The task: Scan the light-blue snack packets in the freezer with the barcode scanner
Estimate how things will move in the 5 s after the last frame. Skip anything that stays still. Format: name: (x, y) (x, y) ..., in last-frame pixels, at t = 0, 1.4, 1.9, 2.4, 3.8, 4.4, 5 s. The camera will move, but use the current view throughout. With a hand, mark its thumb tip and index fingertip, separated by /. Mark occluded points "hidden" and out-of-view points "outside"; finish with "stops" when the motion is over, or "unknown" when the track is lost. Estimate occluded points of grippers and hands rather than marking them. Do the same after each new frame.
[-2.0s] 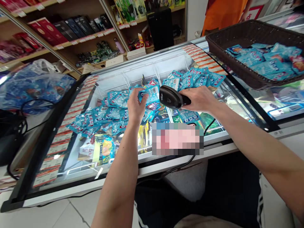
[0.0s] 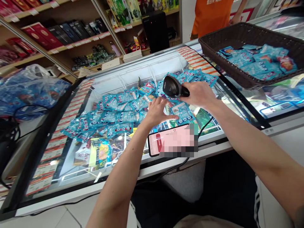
black handheld barcode scanner: (174, 87) (167, 99) (167, 100) (169, 94) (175, 86) (173, 91) (170, 95)
light-blue snack packet: (182, 112) (146, 97) (146, 98) (137, 98) hidden hidden hidden
light-blue snack packet: hidden hidden hidden hidden (159, 90) (154, 93) (152, 93)
left hand: (178, 117)/(171, 107) (145, 100)/(142, 95) (146, 101)/(143, 95) (137, 100)/(131, 91) (157, 99)/(156, 94) (155, 99)/(149, 87) unknown
right hand: (180, 97)/(183, 90) (177, 105)/(175, 98) (177, 105)/(175, 99) (178, 101)/(178, 94) (181, 95)/(184, 89) (181, 98)/(182, 93) (179, 101)/(179, 95)

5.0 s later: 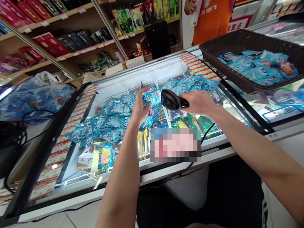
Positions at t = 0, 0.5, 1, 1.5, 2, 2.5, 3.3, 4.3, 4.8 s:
black handheld barcode scanner: (172, 100) (172, 100) (174, 96) (176, 93) (176, 92) (176, 94) (171, 103) (173, 98) (174, 97)
light-blue snack packet: hidden hidden (160, 95) (160, 95) (160, 95) (151, 95) (149, 100) hidden hidden
right hand: (182, 106)/(181, 100) (181, 106)/(181, 101) (183, 103)/(183, 98) (183, 102)/(185, 95) (183, 101)/(186, 95) (182, 102)/(185, 96) (180, 109)/(179, 102) (182, 105)/(183, 100) (183, 104)/(183, 99)

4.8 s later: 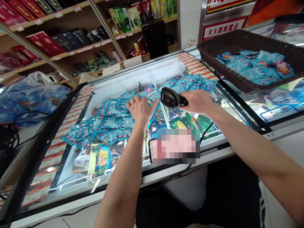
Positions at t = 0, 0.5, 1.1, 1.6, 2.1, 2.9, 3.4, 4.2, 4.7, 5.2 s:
black handheld barcode scanner: (171, 98) (172, 97) (171, 101) (170, 100) (170, 99) (168, 99) (170, 97) (186, 91) (187, 79) (183, 92)
light-blue snack packet: (155, 96) (155, 96) (148, 96) (149, 97) (149, 98) (148, 98) (146, 97) hidden hidden hidden
left hand: (156, 101)/(149, 102) (153, 99)/(148, 101) (144, 103)/(138, 93) (144, 101)/(142, 99) (145, 102)/(144, 99) (144, 102)/(142, 101) (142, 103)/(137, 95) (144, 104)/(148, 98) (176, 97)/(171, 86) (148, 101)/(146, 96)
right hand: (181, 105)/(181, 99) (181, 104)/(181, 99) (181, 106)/(180, 100) (179, 106)/(180, 101) (180, 105)/(179, 99) (177, 105)/(177, 98) (178, 102)/(178, 96) (195, 96)/(193, 92) (194, 88)/(195, 83) (192, 97)/(193, 94)

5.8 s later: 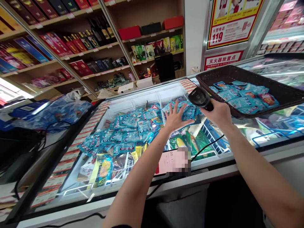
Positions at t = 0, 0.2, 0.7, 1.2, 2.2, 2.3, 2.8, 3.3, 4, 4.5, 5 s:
black handheld barcode scanner: (200, 99) (195, 104) (182, 108) (176, 107) (168, 121) (168, 120) (169, 120) (174, 115) (175, 113) (175, 113) (172, 119)
light-blue snack packet: hidden hidden hidden (161, 108) (148, 115) (148, 116) (150, 117) hidden hidden hidden hidden
light-blue snack packet: hidden hidden hidden hidden hidden hidden hidden hidden (164, 114) (159, 114) (152, 112)
left hand: (193, 121)/(186, 104) (193, 119)/(187, 106) (179, 115)/(174, 104) (159, 107)/(158, 104) (149, 118)/(145, 120) (150, 118)/(145, 120) (149, 118)/(145, 119) (153, 122)/(156, 115) (162, 114)/(164, 108) (158, 115)/(155, 113) (153, 115)/(148, 113)
right hand: (201, 108)/(206, 105) (198, 112)/(201, 108) (187, 115)/(190, 111) (180, 115)/(183, 111) (175, 126)/(175, 121) (175, 126)/(175, 121) (175, 126)/(176, 120) (179, 122)/(181, 117) (181, 121)/(183, 116) (181, 120)/(183, 116) (179, 124)/(180, 120)

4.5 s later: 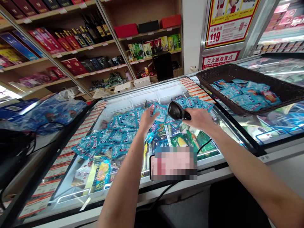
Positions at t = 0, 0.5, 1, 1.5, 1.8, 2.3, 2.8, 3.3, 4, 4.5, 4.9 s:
black handheld barcode scanner: (178, 111) (175, 117) (174, 117) (180, 108) (182, 107) (181, 108) (179, 110) (177, 116) (176, 115) (182, 107) (182, 107)
light-blue snack packet: (160, 113) (153, 110) (155, 112) (149, 116) hidden hidden hidden hidden hidden hidden hidden
light-blue snack packet: hidden hidden hidden hidden hidden (169, 107) (165, 111) (158, 111) (159, 111) (150, 114) hidden
left hand: (159, 113)/(155, 112) (154, 113)/(149, 111) (152, 113)/(149, 113) (145, 114)/(139, 111) (157, 116)/(155, 114) (170, 110)/(169, 103) (168, 114)/(162, 107) (152, 112)/(150, 112) (155, 112)/(153, 111) (145, 115)/(141, 110) (173, 121)/(163, 124)

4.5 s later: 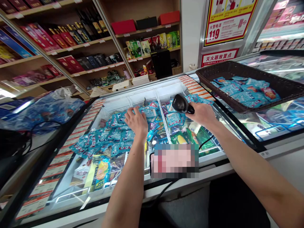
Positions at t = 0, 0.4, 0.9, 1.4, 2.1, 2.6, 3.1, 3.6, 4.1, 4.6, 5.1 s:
black handheld barcode scanner: (182, 104) (182, 105) (181, 106) (177, 112) (178, 111) (184, 103) (185, 102) (184, 103) (184, 104) (178, 111) (178, 112)
light-blue snack packet: hidden (167, 110) (164, 114) (157, 110) (156, 110) hidden hidden hidden hidden hidden hidden
light-blue snack packet: hidden hidden hidden hidden hidden hidden hidden (169, 112) (167, 111) (159, 108) (160, 109)
left hand: (145, 113)/(141, 108) (173, 118)/(163, 121) (165, 121)/(160, 114) (154, 112)/(153, 105) (153, 111)/(151, 104) (157, 115)/(159, 109) (163, 116)/(166, 109) (174, 120)/(170, 109) (166, 115)/(162, 113) (157, 113)/(153, 105) (158, 113)/(156, 105)
right hand: (186, 112)/(190, 108) (187, 112)/(190, 108) (185, 114)/(189, 110) (183, 119)/(185, 114) (185, 117)/(186, 113) (188, 111)/(193, 107) (189, 110)/(193, 106) (189, 110)/(193, 106) (188, 112)/(191, 108) (186, 118)/(186, 113) (185, 118)/(186, 114)

